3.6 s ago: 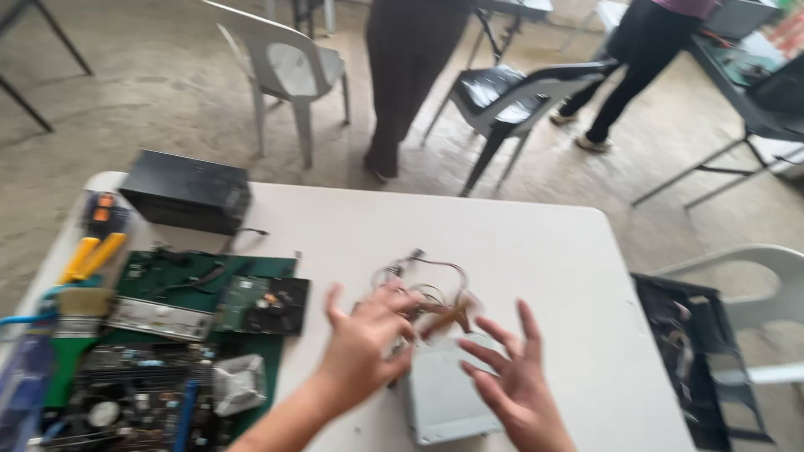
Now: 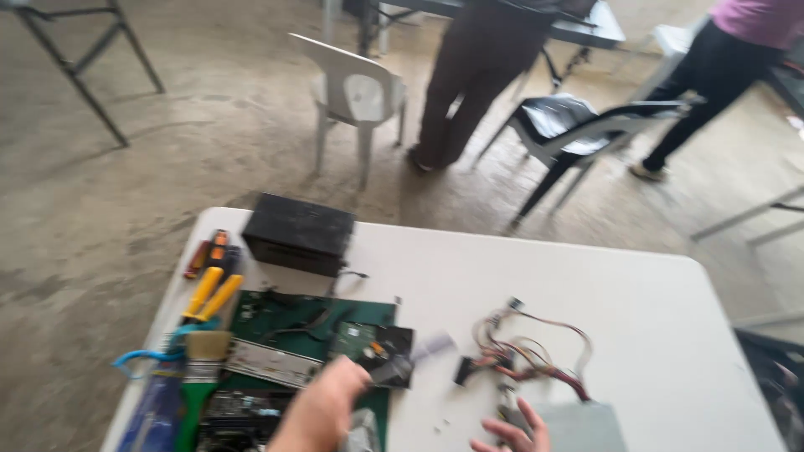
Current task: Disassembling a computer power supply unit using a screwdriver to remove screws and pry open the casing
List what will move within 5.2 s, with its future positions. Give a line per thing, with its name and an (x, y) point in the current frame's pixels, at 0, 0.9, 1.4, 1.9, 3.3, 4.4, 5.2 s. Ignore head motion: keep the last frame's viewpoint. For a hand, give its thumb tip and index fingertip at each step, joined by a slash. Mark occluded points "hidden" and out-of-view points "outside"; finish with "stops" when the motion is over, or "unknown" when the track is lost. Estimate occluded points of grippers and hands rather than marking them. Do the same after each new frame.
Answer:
gray power supply unit with cables: (572, 429) (572, 429) outside outside outside outside outside
dark purple-handled screwdriver: (404, 362) outside outside outside outside outside outside
left hand: (345, 395)/(370, 381) outside outside outside outside/(616, 429) outside/(585, 421) outside/(627, 429)
right hand: (506, 433)/(523, 404) outside outside outside outside outside outside

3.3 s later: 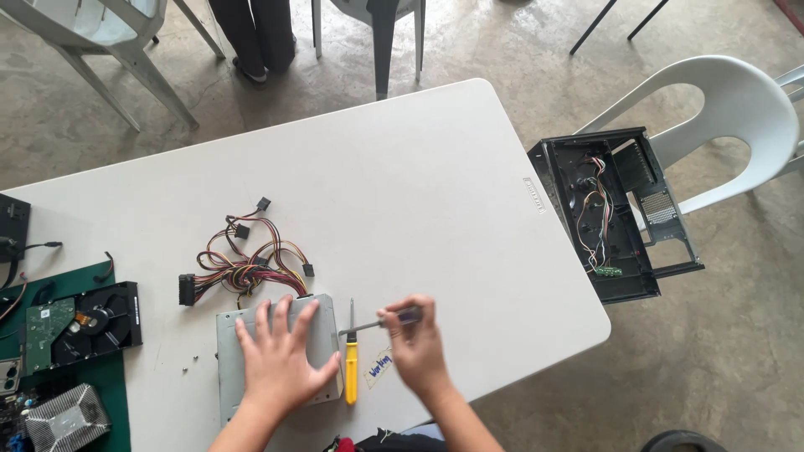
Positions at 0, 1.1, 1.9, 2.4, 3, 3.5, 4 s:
dark purple-handled screwdriver: (383, 323) (374, 301) (414, 360) (410, 372) (406, 373) (491, 349) (481, 364)
left hand: (336, 358)/(313, 303) (333, 326)/(310, 303) (349, 352)/(318, 300) (342, 381)/(327, 320) (342, 382)/(327, 321) (339, 413)/(313, 325) (359, 332)/(349, 291)
right hand: (387, 319)/(397, 309) (370, 307)/(384, 299) (427, 363)/(434, 361) (421, 376)/(427, 373) (412, 377)/(419, 375) (500, 323)/(485, 308) (473, 331)/(469, 322)

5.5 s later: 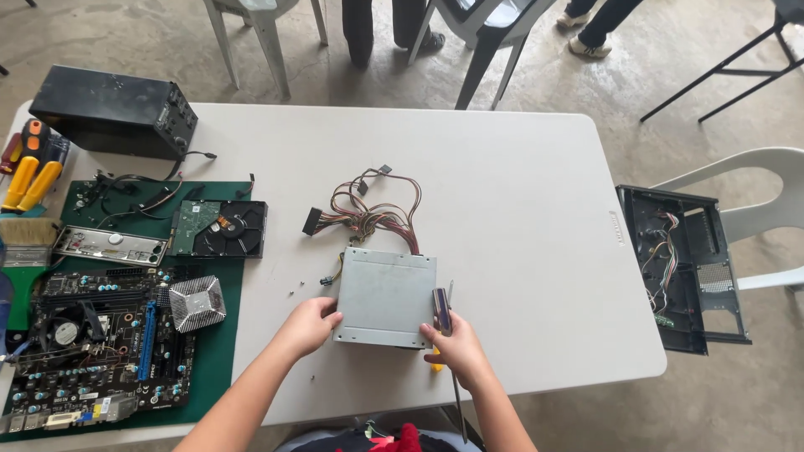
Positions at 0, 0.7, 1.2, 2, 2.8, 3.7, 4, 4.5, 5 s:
gray power supply unit with cables: (386, 298) (397, 291) (410, 294) (408, 294) (387, 296) (413, 289) (398, 276) (386, 262) (384, 263)
dark purple-handled screwdriver: (448, 352) (460, 341) (476, 344) (471, 344) (462, 339) (518, 357) (516, 329) (488, 320) (474, 333)
left hand: (339, 314)/(341, 320) (351, 308)/(343, 292) (361, 318)/(365, 298) (400, 315)/(348, 296) (327, 308)/(368, 310) (326, 326)/(374, 315) (333, 307)/(370, 304) (348, 263)/(353, 265) (347, 258)/(355, 245)
right hand: (422, 324)/(427, 324) (441, 314)/(448, 305) (460, 320)/(454, 313) (454, 322)/(451, 311) (475, 305)/(445, 300) (510, 368)/(479, 297) (503, 309)/(486, 305) (498, 323)/(507, 319) (483, 345)/(490, 336)

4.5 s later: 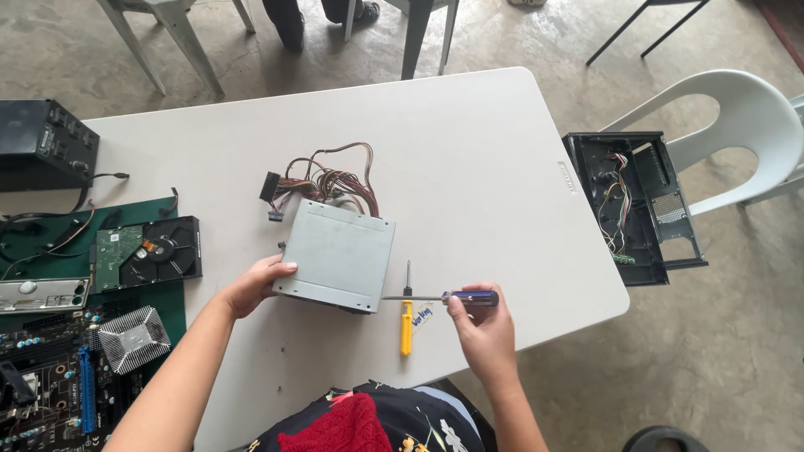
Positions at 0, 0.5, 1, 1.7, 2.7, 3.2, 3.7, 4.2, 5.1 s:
gray power supply unit with cables: (335, 256) (332, 259) (330, 258) (329, 259) (329, 256) (328, 267) (340, 287) (339, 290) (335, 283)
dark purple-handled screwdriver: (442, 298) (432, 313) (428, 338) (419, 367) (413, 330) (425, 325) (447, 339) (457, 363) (441, 381)
left hand: (294, 266)/(303, 266) (291, 261)/(300, 245) (290, 261)/(294, 242) (290, 262)/(285, 240) (289, 260)/(274, 239) (291, 275)/(280, 254) (375, 290)/(355, 246) (394, 288)/(395, 256) (378, 334)/(378, 324)
right hand: (452, 299)/(462, 293) (443, 323)/(448, 313) (436, 352)/(442, 345) (424, 389)/(436, 389) (410, 338)/(412, 340) (424, 329)/(422, 328) (453, 341)/(448, 338) (468, 375)/(467, 374) (446, 395)/(449, 391)

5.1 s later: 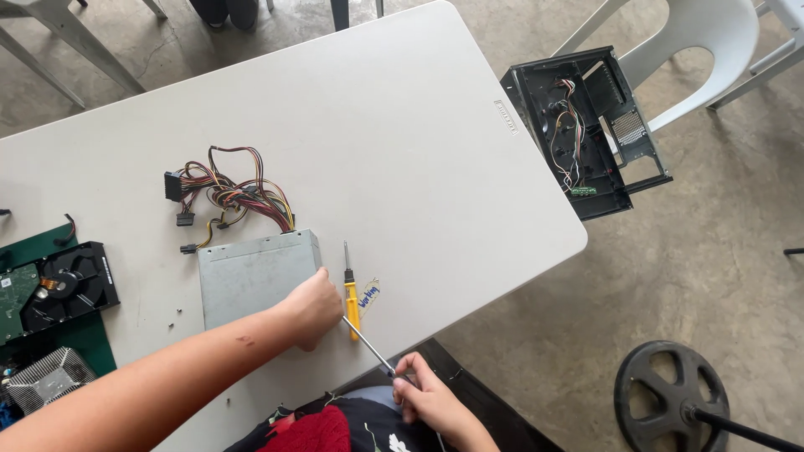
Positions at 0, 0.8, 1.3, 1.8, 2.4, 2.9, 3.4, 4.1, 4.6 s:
gray power supply unit with cables: (260, 289) (261, 290) (253, 291) (251, 295) (251, 294) (246, 296) (235, 313) stops
dark purple-handled screwdriver: (389, 368) (388, 366) (373, 372) (371, 368) (369, 370) (382, 367) (367, 338) (343, 307) (343, 307)
left hand: (317, 333)/(317, 321) (333, 274)/(310, 227) (311, 279)/(299, 239) (310, 278)/(297, 239) (310, 279)/(297, 242) (307, 278)/(293, 240) (289, 312)/(294, 273) (199, 293)/(188, 297) (192, 296)/(196, 295)
right hand: (395, 382)/(400, 377) (405, 393)/(392, 366) (381, 402)/(374, 370) (380, 393)/(372, 366) (374, 389)/(369, 363) (387, 374)/(376, 357) (365, 358)/(368, 341) (274, 316)/(301, 306) (282, 323)/(296, 304)

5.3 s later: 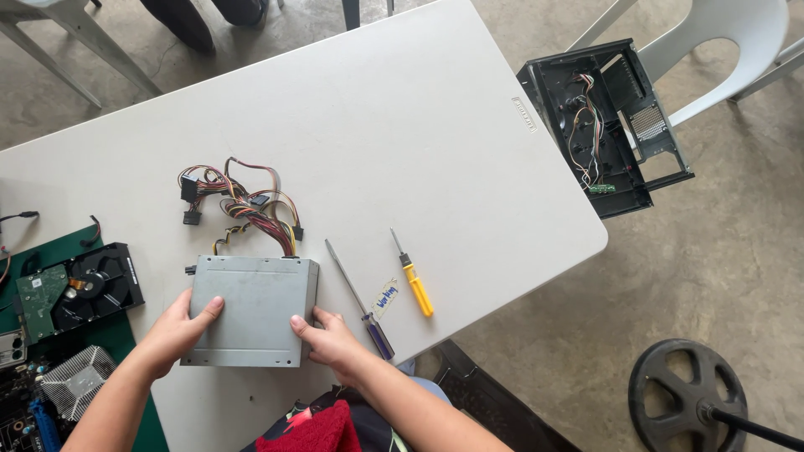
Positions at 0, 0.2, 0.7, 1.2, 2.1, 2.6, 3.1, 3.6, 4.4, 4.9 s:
gray power supply unit with cables: (250, 311) (249, 312) (259, 311) (258, 312) (257, 311) (257, 312) (257, 310) (258, 312) (263, 286) (257, 295)
left hand: (218, 297)/(217, 289) (219, 296)/(215, 288) (226, 296)/(222, 294) (227, 299)/(218, 295) (330, 275)/(319, 230) (329, 282)/(321, 251) (327, 252)/(328, 246) (326, 253)/(314, 259) (311, 215)/(304, 228) (312, 241)/(303, 238)
right hand: (295, 314)/(315, 310) (296, 315)/(315, 311) (307, 310)/(327, 307) (300, 318)/(325, 311) (346, 317)/(333, 311) (316, 363)/(327, 316) (271, 384)/(294, 391) (251, 373)/(277, 377) (339, 318)/(338, 313) (307, 310)/(322, 299)

